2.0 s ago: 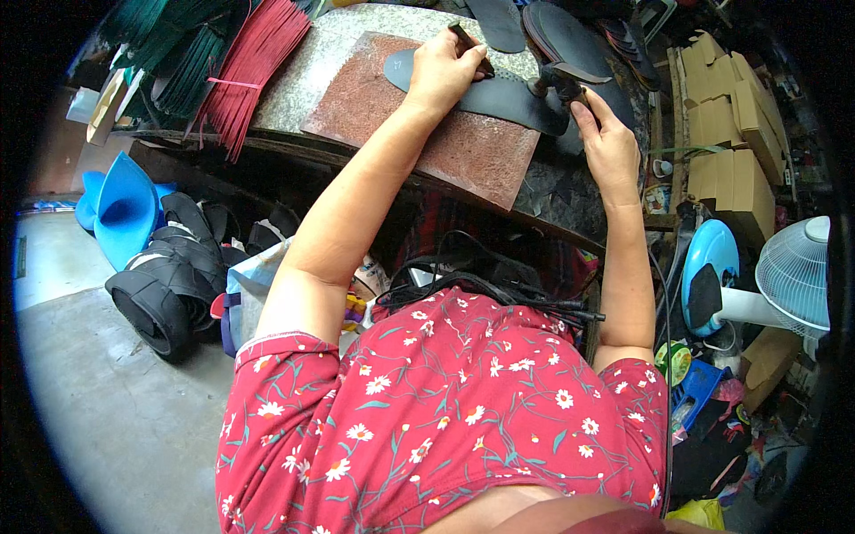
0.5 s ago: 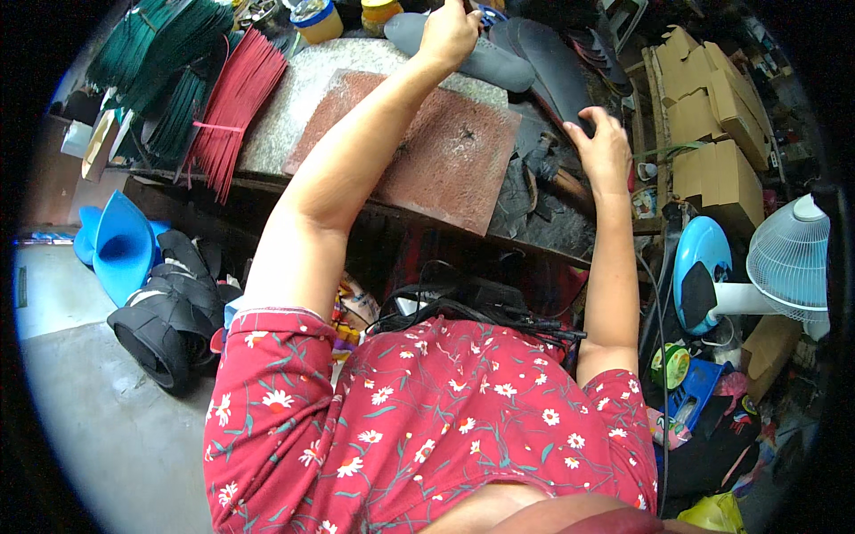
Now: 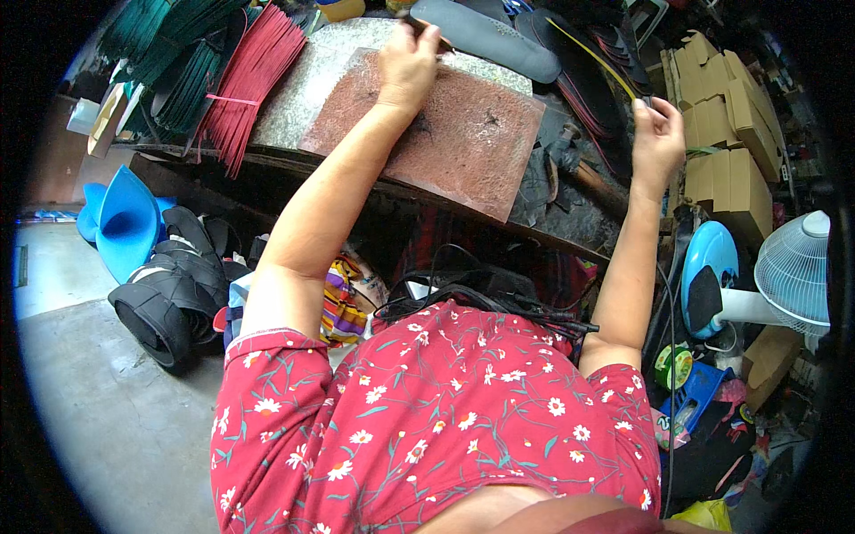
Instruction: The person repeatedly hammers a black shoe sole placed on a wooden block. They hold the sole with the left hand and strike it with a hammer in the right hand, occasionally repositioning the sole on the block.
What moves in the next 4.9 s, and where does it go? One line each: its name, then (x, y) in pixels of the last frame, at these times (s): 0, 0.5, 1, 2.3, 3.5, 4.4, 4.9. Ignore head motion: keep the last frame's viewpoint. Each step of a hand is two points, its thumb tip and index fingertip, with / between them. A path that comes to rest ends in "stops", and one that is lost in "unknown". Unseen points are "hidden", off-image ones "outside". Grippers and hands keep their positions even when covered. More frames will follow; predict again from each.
claw hammer: (577, 167) (579, 169) (581, 170) (551, 98) (558, 71) (572, 86) (617, 71)
metal punch tool: (426, 31) (408, 39) (435, 68) (448, 59) (495, 68) (494, 65) (484, 63)
black shoe sole: (590, 59) (458, 92) (466, 103) stops
left hand: (437, 26)/(431, 26) (418, 32)/(421, 35) (446, 61)/(444, 66) (457, 55)/(455, 54) (500, 69)/(492, 57) stops
right hand: (635, 98)/(650, 96) (526, 148)/(526, 119) (576, 184)/(592, 156) (557, 118)/(568, 102) (563, 101)/(578, 74) (572, 104)/(582, 85) (611, 111)/(627, 83)

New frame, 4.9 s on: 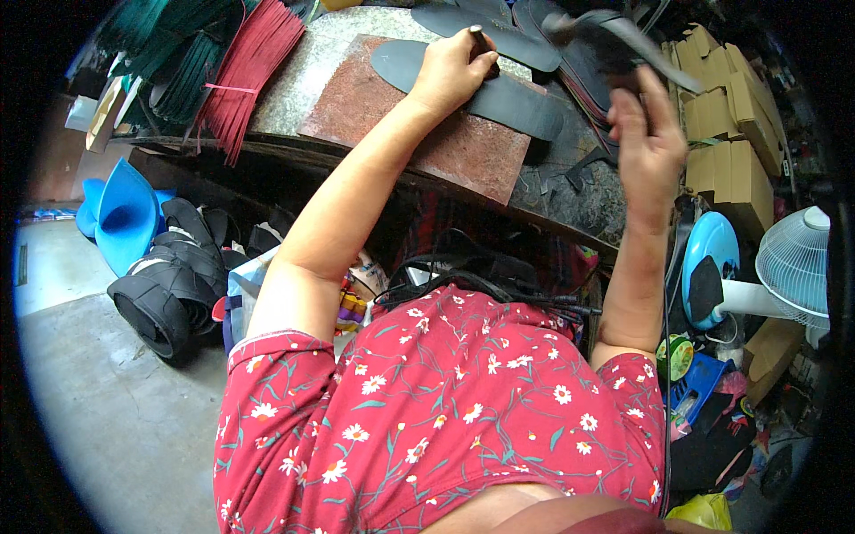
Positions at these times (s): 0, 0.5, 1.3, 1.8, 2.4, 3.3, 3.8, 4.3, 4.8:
claw hammer: (617, 56) (566, 95) (568, 95) (572, 83) (560, 82) (608, 48) (563, 89) (574, 72) (627, 54)
metal punch tool: (484, 49) (478, 50) (492, 55) (503, 57) (452, 44) (470, 45) (466, 46) (498, 50) (489, 51)
left hand: (495, 55)/(488, 45) (488, 46)/(486, 46) (503, 58)/(498, 55) (513, 56)/(505, 47) (467, 44)/(460, 44) (481, 49)/(471, 41) (476, 41)/(473, 41) (503, 55)/(493, 47) (499, 56)/(489, 45)
right hand: (611, 95)/(627, 69) (570, 116)/(582, 101) (575, 112)/(588, 95) (579, 106)/(592, 90) (573, 102)/(582, 82) (612, 85)/(625, 58) (566, 110)/(580, 91) (572, 93)/(583, 76) (625, 97)/(633, 72)

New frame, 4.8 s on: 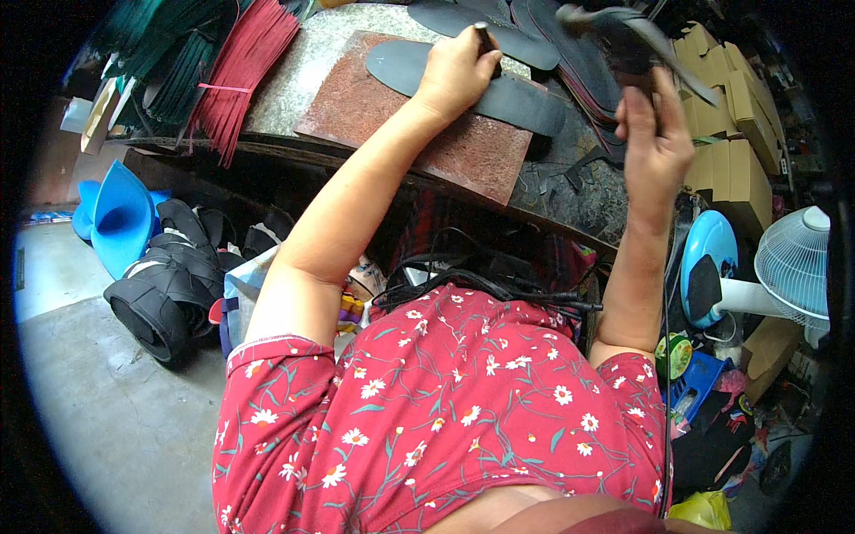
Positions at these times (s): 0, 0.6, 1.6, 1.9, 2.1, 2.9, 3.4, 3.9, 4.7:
claw hammer: (629, 53) (574, 81) (566, 71) (561, 52) (559, 83) (564, 86) (577, 76) (655, 55) (582, 62)
metal punch tool: (488, 48) (489, 50) (453, 42) (492, 50) (451, 40) (471, 45) (499, 46) (499, 47) (456, 44)
left hand: (498, 54)/(488, 42) (501, 52)/(491, 48) (466, 41)/(461, 40) (495, 54)/(486, 44) (469, 38)/(465, 36) (480, 42)/(477, 41) (504, 54)/(496, 46) (509, 57)/(499, 45) (469, 44)/(464, 41)
right hand: (627, 97)/(635, 71) (578, 101)/(587, 89) (573, 94)/(585, 79) (566, 78)/(575, 53) (564, 103)/(577, 86) (571, 106)/(585, 88) (577, 96)/(586, 80) (627, 95)/(640, 69) (587, 87)/(598, 69)

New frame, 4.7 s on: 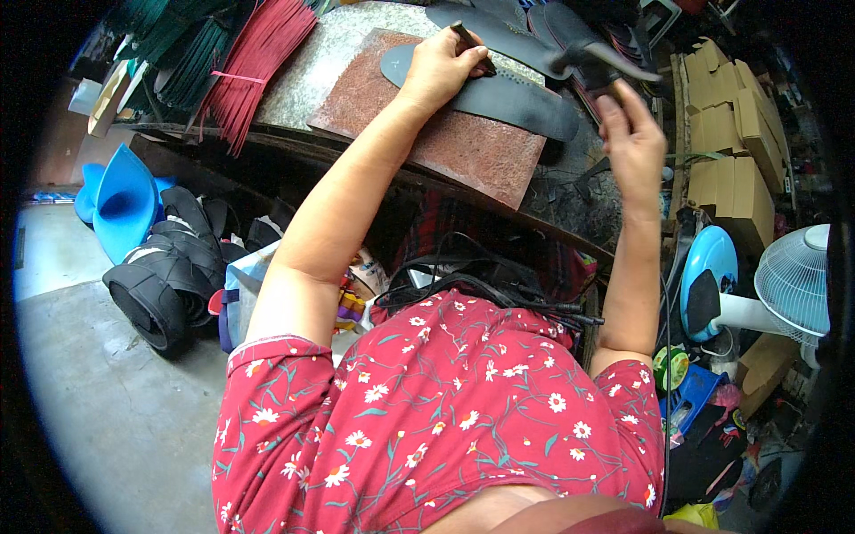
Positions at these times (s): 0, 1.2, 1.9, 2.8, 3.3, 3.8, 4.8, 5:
claw hammer: (597, 73) (573, 91) (578, 94) (571, 94) (681, 65) (573, 92) (580, 81) (677, 62)
metal punch tool: (473, 48) (481, 47) (482, 48) (464, 35) (491, 48) (485, 51) (482, 51) (495, 49)
left hand: (486, 49)/(480, 46) (490, 44)/(486, 46) (496, 46)/(494, 48) (479, 34)/(479, 37) (505, 58)/(495, 50) (495, 50)/(491, 49) (496, 54)/(487, 51) (509, 61)/(495, 51)
right hand: (601, 99)/(612, 82) (577, 112)/(591, 97) (583, 115)/(596, 101) (575, 116)/(589, 100) (646, 94)/(659, 63) (578, 110)/(593, 95) (587, 101)/(600, 85) (647, 97)/(659, 70)

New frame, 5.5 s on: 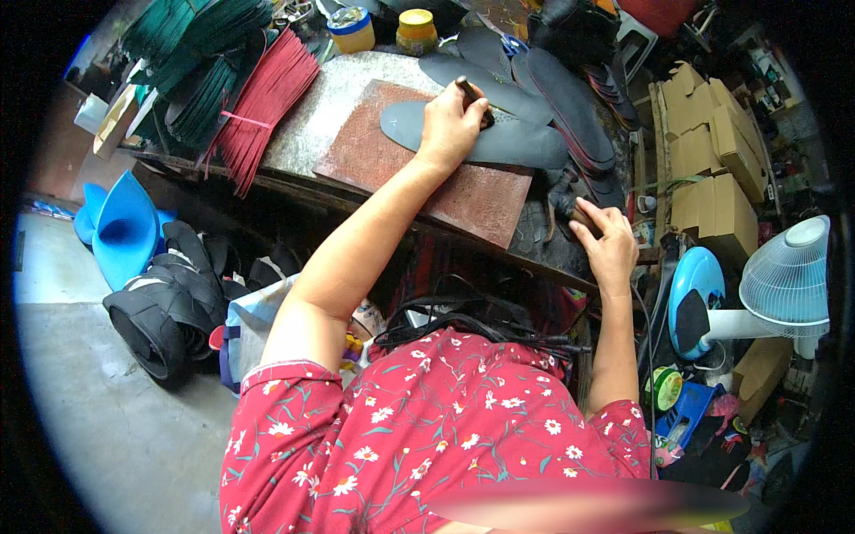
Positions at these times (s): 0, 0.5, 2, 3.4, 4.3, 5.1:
claw hammer: (572, 207) (562, 205) hidden (553, 140) (554, 142) (558, 145)
metal punch tool: (474, 100) (479, 52) (435, 105) (454, 91) (473, 97) (482, 101)
black shoe sole: (474, 136) (473, 90) (464, 74) stops
black shoe sole: (572, 104) (583, 103) (479, 141) stops
left hand: (486, 100)/(480, 97) (485, 53)/(476, 51) (444, 96)/(445, 99) (465, 86)/(463, 88) (481, 95)/(478, 94) (489, 98)/(486, 96)
right hand: (577, 222)/(584, 193) (571, 147)/(581, 130) (520, 181)/(519, 145) (560, 161)/(570, 141) (560, 162)/(572, 141) (568, 161)/(578, 142)

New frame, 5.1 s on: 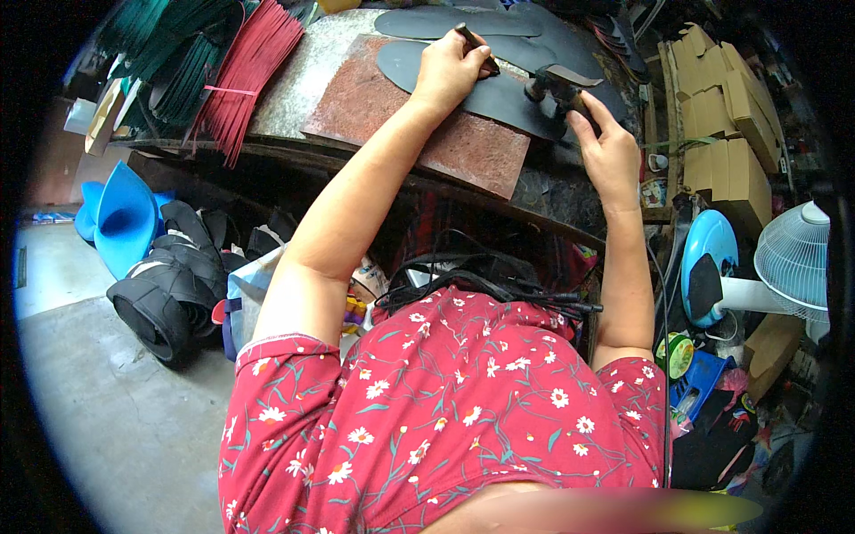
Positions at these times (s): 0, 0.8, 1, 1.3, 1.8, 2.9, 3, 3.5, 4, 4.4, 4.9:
claw hammer: (562, 93) (582, 83) (593, 74) (570, 98) (595, 80) (561, 59) (563, 79) (629, 48) (565, 94) (575, 73) (607, 73)
metal punch tool: (478, 49) (491, 53) (524, 60) (487, 51) (529, 63) (495, 44) (468, 41) (479, 43) (472, 46) (511, 53) (487, 49)
left hand: (486, 46)/(483, 45) (501, 56)/(494, 47) (520, 68)/(511, 59) (496, 47)/(495, 48) (531, 74)/(521, 64) (491, 53)/(484, 43) (480, 45)/(471, 38) (486, 50)/(478, 41) (479, 43)/(475, 42) (508, 62)/(497, 55) (497, 53)/(490, 44)
right hand: (574, 109)/(585, 90) (590, 108)/(602, 88) (599, 102)/(611, 82) (575, 118)/(588, 103) (589, 106)/(599, 90) (557, 83)/(569, 63) (566, 97)/(578, 78) (608, 88)/(620, 64) (570, 114)/(584, 95) (571, 97)/(583, 78) (600, 104)/(614, 81)

